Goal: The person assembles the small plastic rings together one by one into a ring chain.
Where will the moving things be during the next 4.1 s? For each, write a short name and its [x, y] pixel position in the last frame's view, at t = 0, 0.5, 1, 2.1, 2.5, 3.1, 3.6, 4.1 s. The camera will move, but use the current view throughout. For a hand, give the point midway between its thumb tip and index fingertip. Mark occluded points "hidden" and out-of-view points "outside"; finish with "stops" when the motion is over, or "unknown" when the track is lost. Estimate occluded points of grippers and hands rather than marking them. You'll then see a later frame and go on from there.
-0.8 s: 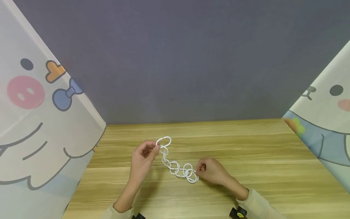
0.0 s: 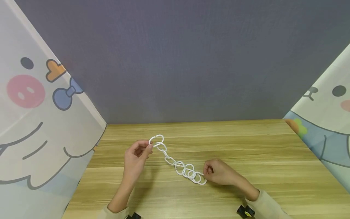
white plastic ring chain: [179, 166] [179, 167] [179, 166] [181, 159] [182, 152] [184, 149] stops
left hand: [149, 148] [151, 148] [150, 148] [135, 146] [129, 145] [129, 148] [132, 152] [134, 155]
right hand: [205, 180] [195, 169] [194, 169] [220, 144] [233, 141] [238, 143] [236, 147] [235, 148]

